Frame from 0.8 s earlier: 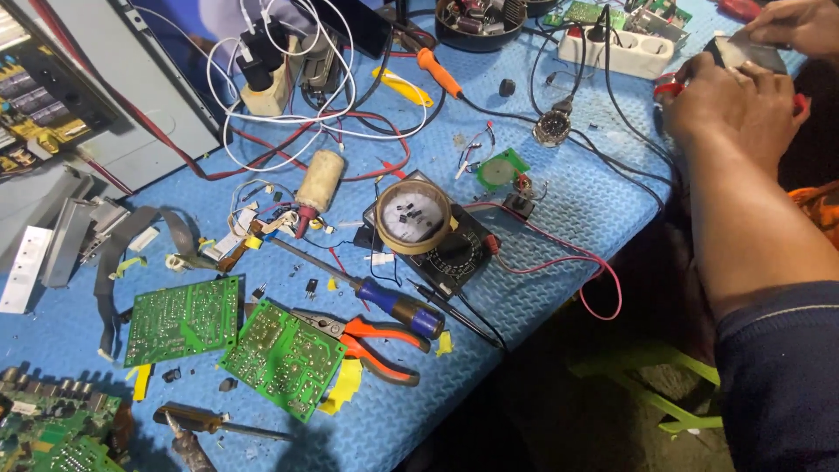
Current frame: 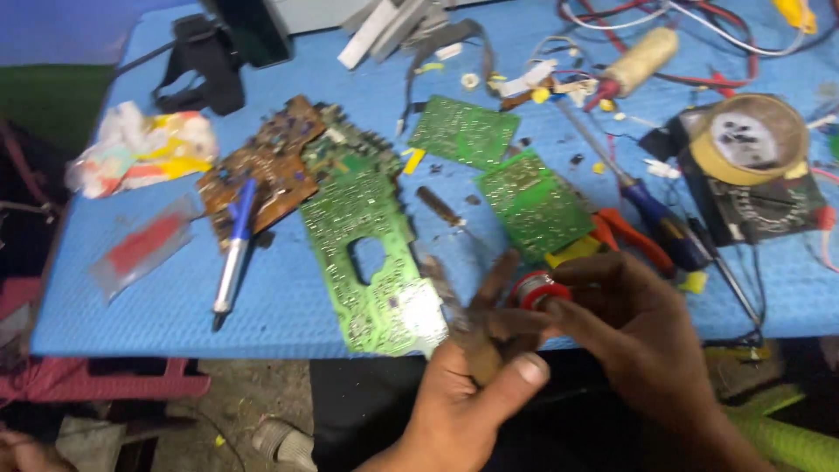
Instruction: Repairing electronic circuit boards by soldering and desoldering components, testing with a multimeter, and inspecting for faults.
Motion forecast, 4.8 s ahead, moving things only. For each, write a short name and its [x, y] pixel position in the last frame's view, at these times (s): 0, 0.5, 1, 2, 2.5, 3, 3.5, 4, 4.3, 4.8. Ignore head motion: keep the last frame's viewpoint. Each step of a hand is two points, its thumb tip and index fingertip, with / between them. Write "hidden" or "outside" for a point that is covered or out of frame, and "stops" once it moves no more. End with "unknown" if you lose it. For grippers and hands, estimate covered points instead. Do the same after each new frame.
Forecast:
soldering iron with wooden handle: [469, 334] [509, 353] [534, 333] [502, 346] [546, 326] [440, 331] [415, 345] [411, 342] [407, 344] [401, 346]
red spool of solder wire: [540, 291] [476, 350] [458, 326] [393, 445] [341, 441] [274, 339] [281, 324] [290, 320] stops
left hand: [537, 357]/[539, 341] [508, 424]/[520, 368] [492, 452]/[486, 309] [418, 457]/[395, 426] [385, 421]/[385, 422] [291, 312]/[298, 309] [301, 302]/[308, 302] stops
right hand: [555, 306]/[565, 279] [543, 390]/[514, 346] [552, 432]/[521, 369] [458, 422]/[490, 388] [488, 377]/[492, 368] [440, 356]/[456, 303] [410, 364]/[413, 326] [404, 367]/[407, 326] [401, 367]/[397, 332] [393, 370]/[389, 333]

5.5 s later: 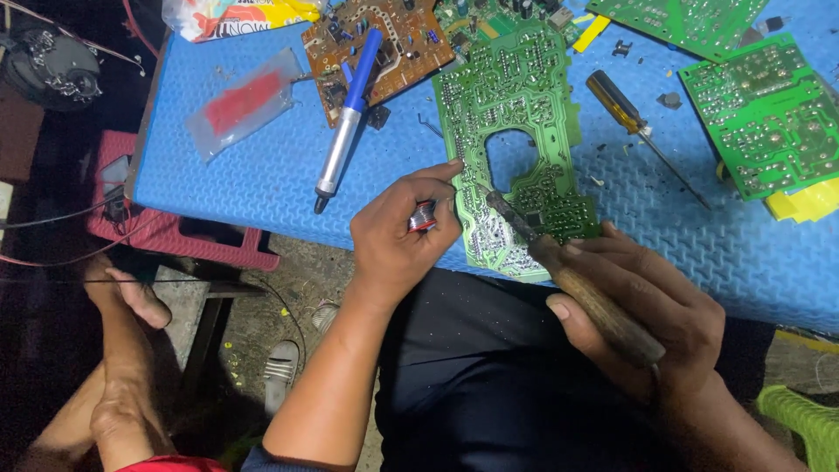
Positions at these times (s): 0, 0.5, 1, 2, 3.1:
soldering iron with wooden handle: [570, 277] [577, 273] [585, 270] [595, 261] [593, 262]
right hand: [557, 304]/[560, 258] [565, 292]/[579, 249] [579, 278]/[584, 247] [583, 271]/[590, 241] [579, 274]/[591, 242]

